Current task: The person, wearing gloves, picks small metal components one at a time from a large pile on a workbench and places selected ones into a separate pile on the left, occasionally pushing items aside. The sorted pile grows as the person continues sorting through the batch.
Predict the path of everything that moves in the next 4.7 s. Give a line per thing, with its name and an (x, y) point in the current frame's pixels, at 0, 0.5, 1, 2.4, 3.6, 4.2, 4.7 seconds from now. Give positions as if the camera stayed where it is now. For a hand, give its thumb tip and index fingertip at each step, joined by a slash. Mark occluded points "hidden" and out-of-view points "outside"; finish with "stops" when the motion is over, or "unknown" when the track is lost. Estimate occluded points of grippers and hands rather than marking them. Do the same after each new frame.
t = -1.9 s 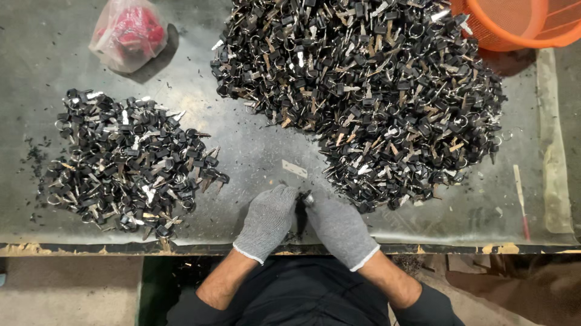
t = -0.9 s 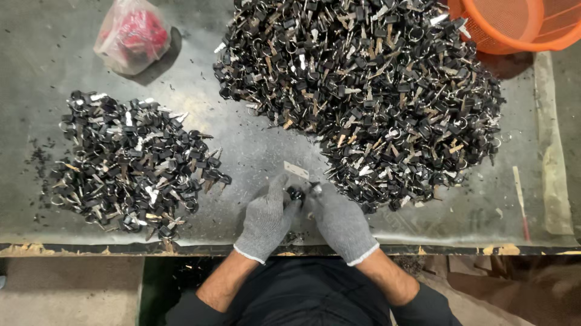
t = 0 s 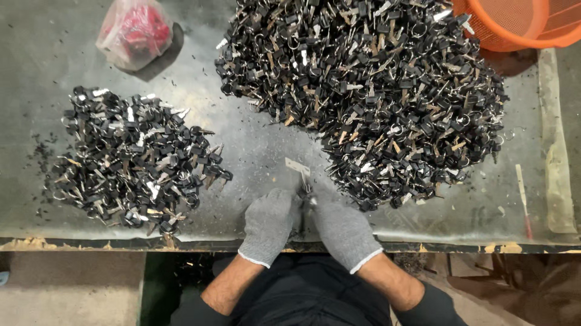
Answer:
small metal trimming knife: (312, 200) (309, 200) (308, 197) (312, 225) (325, 196) (317, 191) (323, 197)
left hand: (290, 205)/(290, 197) (294, 206)/(287, 208) (294, 203)/(283, 206) (311, 174)/(307, 163) (312, 205)/(309, 198) (308, 199)/(307, 195) (307, 199)/(309, 191)
right hand: (315, 213)/(319, 196) (298, 214)/(303, 207) (311, 206)/(319, 188) (315, 240)/(320, 228) (338, 207)/(339, 198) (330, 204)/(334, 199) (321, 209)/(329, 185)

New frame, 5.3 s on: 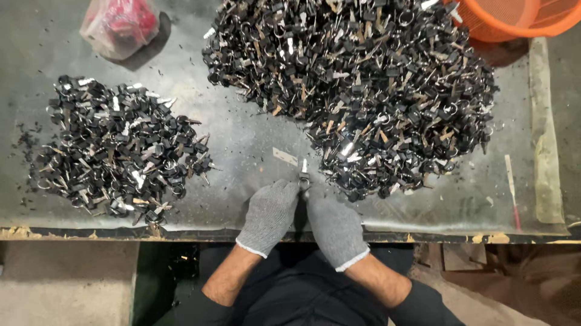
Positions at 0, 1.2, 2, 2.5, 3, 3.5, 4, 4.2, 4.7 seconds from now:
small metal trimming knife: (306, 194) (300, 198) (309, 201) (308, 194) (314, 202) (306, 197) (310, 199) (308, 206) (306, 201)
black-headed keys on a ring: (303, 179) (295, 179) (299, 193) (306, 190) hidden hidden hidden hidden hidden
black-headed keys on a ring: hidden hidden hidden hidden (319, 192) (305, 184) stops
left hand: (293, 199)/(297, 190) (288, 202)/(295, 184) (293, 204)/(291, 207) (300, 206)/(292, 207) (310, 195)/(322, 181) (290, 201)/(294, 191) (295, 203)/(290, 179) (294, 203)/(286, 179) (290, 205)/(293, 192)
right hand: (314, 200)/(321, 190) (303, 208)/(311, 193) (310, 209)/(321, 182) (309, 205)/(320, 200) (310, 223)/(319, 217) (303, 212)/(316, 197) (312, 210)/(320, 189) (312, 217)/(318, 195) (304, 214)/(309, 203)

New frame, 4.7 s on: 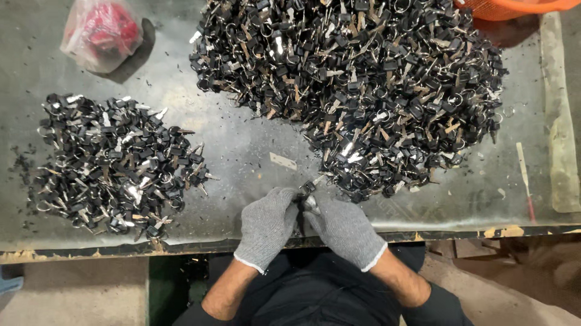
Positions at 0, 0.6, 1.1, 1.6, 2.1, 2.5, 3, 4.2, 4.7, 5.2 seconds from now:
small metal trimming knife: (310, 202) (310, 201) (303, 201) (314, 206) (309, 203) (307, 208) (310, 211) (306, 192) (313, 183) (304, 202)
black-headed keys on a ring: (307, 188) (307, 194) (300, 186) (303, 201) (302, 199) (214, 183) hidden hidden hidden hidden
black-headed keys on a ring: hidden hidden hidden hidden hidden hidden (332, 158) (305, 182) (301, 180) (302, 190)
left hand: (293, 207)/(296, 194) (293, 210)/(296, 197) (292, 210)/(302, 191) (294, 210)/(290, 208) (293, 212)/(289, 214) (260, 189)/(258, 183) (316, 172)/(324, 163) (293, 202)/(296, 189) (290, 204)/(290, 182) (293, 210)/(291, 210)
right hand: (308, 215)/(313, 203) (311, 209)/(320, 204) (315, 212)/(319, 201) (319, 220)/(327, 212) (306, 217)/(314, 200) (309, 218)/(318, 211) (313, 225)/(323, 212) (308, 204)/(315, 191) (306, 197)/(312, 187) (313, 207)/(320, 203)

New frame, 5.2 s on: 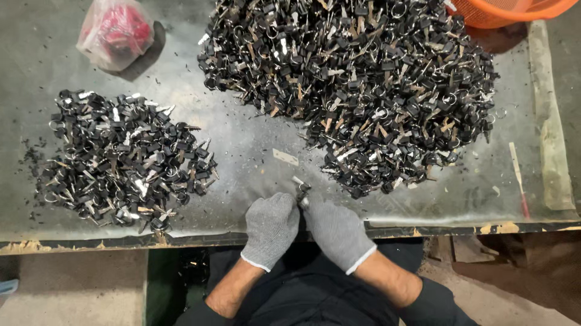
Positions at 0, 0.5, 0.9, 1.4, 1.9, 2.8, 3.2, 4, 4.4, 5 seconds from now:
small metal trimming knife: (304, 201) (316, 196) (319, 192) (303, 195) (301, 193) (304, 191) (310, 184) (311, 202) (309, 198) (311, 209)
black-headed keys on a ring: (302, 188) (299, 190) (305, 185) (296, 181) (300, 187) (301, 187) (302, 180) (299, 190) (300, 191) (304, 202)
left hand: (294, 207)/(292, 208) (297, 210)/(288, 210) (301, 194)/(302, 184) (294, 198)/(293, 190) (293, 197)/(295, 189) (292, 200)/(295, 188) (292, 199)/(291, 180) (292, 204)/(288, 204) (295, 205)/(289, 212) (294, 210)/(291, 208)
right hand: (313, 206)/(320, 202) (315, 204)/(326, 192) (321, 210)/(323, 204) (319, 203)/(316, 171) (317, 203)/(317, 184) (314, 200)/(316, 190) (310, 198)/(313, 184) (312, 215)/(321, 204) (312, 205)/(320, 200) (317, 217)/(323, 212)

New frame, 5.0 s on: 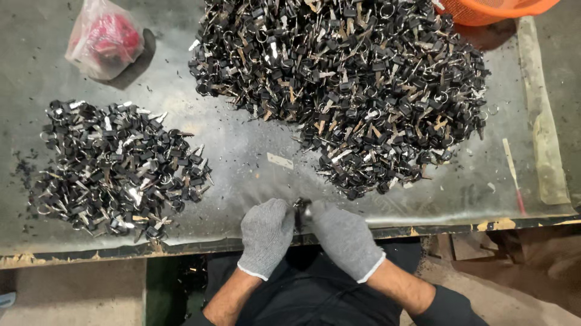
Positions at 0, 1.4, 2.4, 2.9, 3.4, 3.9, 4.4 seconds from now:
small metal trimming knife: (308, 211) (319, 202) (305, 198) (300, 197) (305, 202) (304, 200) (302, 197)
left hand: (291, 213)/(288, 211) (309, 197)/(305, 187) (291, 207)/(296, 198) (286, 207)/(288, 184) (297, 209)/(294, 206) (305, 193)/(306, 183) (289, 202)/(291, 190)
right hand: (314, 219)/(320, 214) (324, 218)/(329, 205) (316, 208)/(319, 199) (296, 213)/(302, 198) (315, 208)/(318, 205) (302, 236)/(307, 216) (301, 210)/(308, 200)

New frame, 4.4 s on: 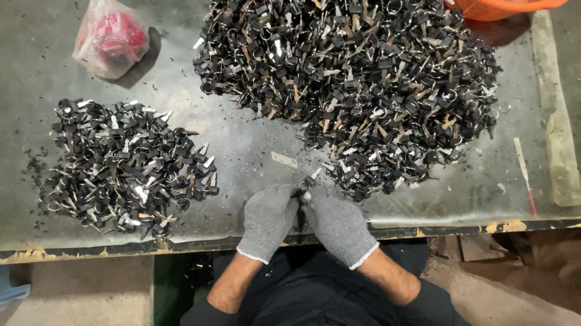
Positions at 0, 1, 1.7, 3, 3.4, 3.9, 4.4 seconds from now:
small metal trimming knife: (307, 196) (306, 193) (311, 184) (305, 196) (321, 188) (309, 192) (320, 185)
left hand: (293, 201)/(296, 188) (294, 200)/(296, 190) (292, 201)/(290, 189) (321, 138)/(320, 131) (304, 195)/(309, 181) (296, 199)/(298, 189) (296, 194)/(295, 179)
right hand: (306, 209)/(312, 199) (320, 195)/(321, 181) (310, 195)/(319, 188) (311, 210)/(312, 183) (323, 204)/(332, 198) (322, 204)/(324, 195) (316, 197)/(325, 191)

